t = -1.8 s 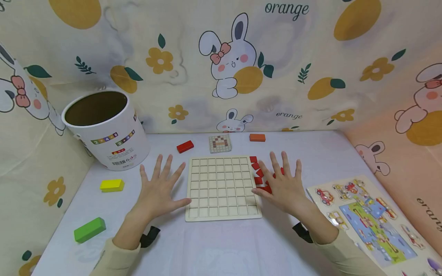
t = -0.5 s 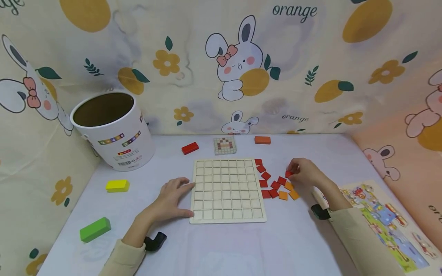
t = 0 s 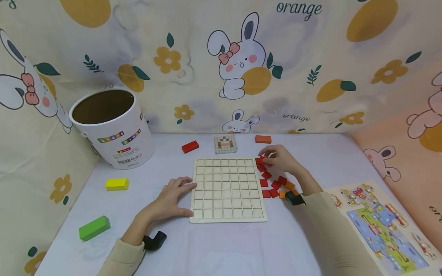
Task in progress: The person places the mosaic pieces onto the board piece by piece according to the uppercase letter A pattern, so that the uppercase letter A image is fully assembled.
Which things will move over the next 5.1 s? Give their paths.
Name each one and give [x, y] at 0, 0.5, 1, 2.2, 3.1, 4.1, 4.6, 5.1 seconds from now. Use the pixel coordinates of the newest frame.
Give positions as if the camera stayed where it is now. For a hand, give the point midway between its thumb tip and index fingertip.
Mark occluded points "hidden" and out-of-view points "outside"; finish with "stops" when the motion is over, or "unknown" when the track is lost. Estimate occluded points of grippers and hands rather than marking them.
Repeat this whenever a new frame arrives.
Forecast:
red square mosaic tile: [261, 159] [225, 162] stops
red square mosaic tile: [258, 162] [258, 162] [258, 162] [260, 161] [216, 167] stops
right hand: [265, 158] [229, 158] [228, 160] [262, 158] [219, 165] [220, 169] [221, 165] [260, 164]

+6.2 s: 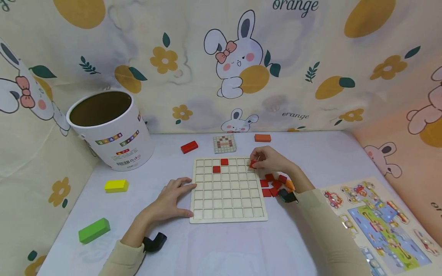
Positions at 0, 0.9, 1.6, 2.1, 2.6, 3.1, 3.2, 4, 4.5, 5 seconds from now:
red square mosaic tile: [253, 164] [233, 168] stops
red square mosaic tile: [269, 177] [269, 177] [269, 177] [269, 176] [265, 171] [217, 173] [212, 175] [208, 177] stops
right hand: [255, 164] [237, 167] [252, 164] [269, 176] [266, 170] [220, 171] [215, 172] [210, 175] [249, 169] [274, 188]

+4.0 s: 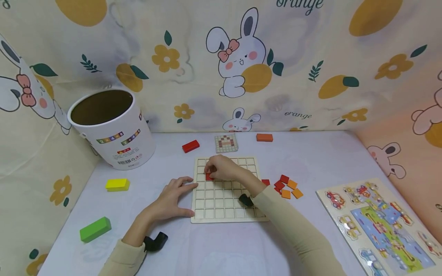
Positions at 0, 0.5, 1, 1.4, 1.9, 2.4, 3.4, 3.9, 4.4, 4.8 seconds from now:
red square mosaic tile: [276, 192] [276, 192] [276, 191] [277, 190] [244, 179] [210, 183] stops
right hand: [211, 174] [250, 169] [276, 189] [276, 191] [246, 179] [212, 181] [233, 178] [268, 180] [269, 182] [270, 183]

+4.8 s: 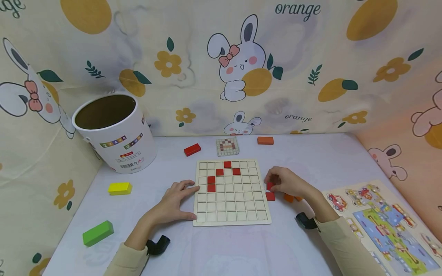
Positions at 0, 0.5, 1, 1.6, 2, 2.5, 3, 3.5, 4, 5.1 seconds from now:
red square mosaic tile: [269, 186] [231, 183] [211, 196] stops
red square mosaic tile: [287, 182] [287, 182] [287, 182] [287, 182] [287, 182] [287, 182] [287, 182] [286, 180] [254, 177] [246, 179]
right hand: [271, 185] [234, 182] [214, 194] [213, 196] [216, 192] [273, 173] [287, 177] [286, 178] [257, 174] [250, 173]

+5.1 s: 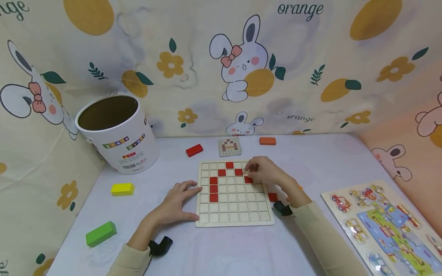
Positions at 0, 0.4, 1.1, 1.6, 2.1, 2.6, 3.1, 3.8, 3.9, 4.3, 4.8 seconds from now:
red square mosaic tile: [287, 189] [287, 189] [286, 190] [285, 189] [285, 189] [264, 183] [249, 187] stops
right hand: [252, 174] [281, 180] [285, 189] [286, 191] [286, 190] [266, 184] [252, 185] [252, 187] [252, 187] [256, 185] [277, 196]

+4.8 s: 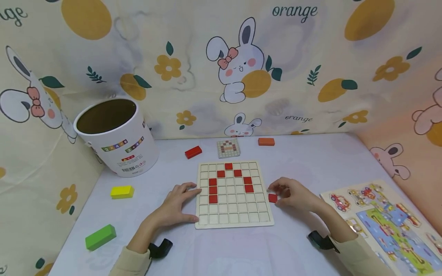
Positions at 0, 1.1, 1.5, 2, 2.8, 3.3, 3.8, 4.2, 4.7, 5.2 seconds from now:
red square mosaic tile: [273, 198] [267, 193] [250, 195] stops
orange square mosaic tile: [297, 188] [297, 188] [297, 188] [297, 188] [297, 188] [297, 189] [288, 186] [243, 181] [222, 188] [222, 190]
right hand: [275, 196] [270, 194] [253, 193] [252, 195] [295, 185] [297, 189] [288, 185] [244, 181] [223, 186] [225, 185]

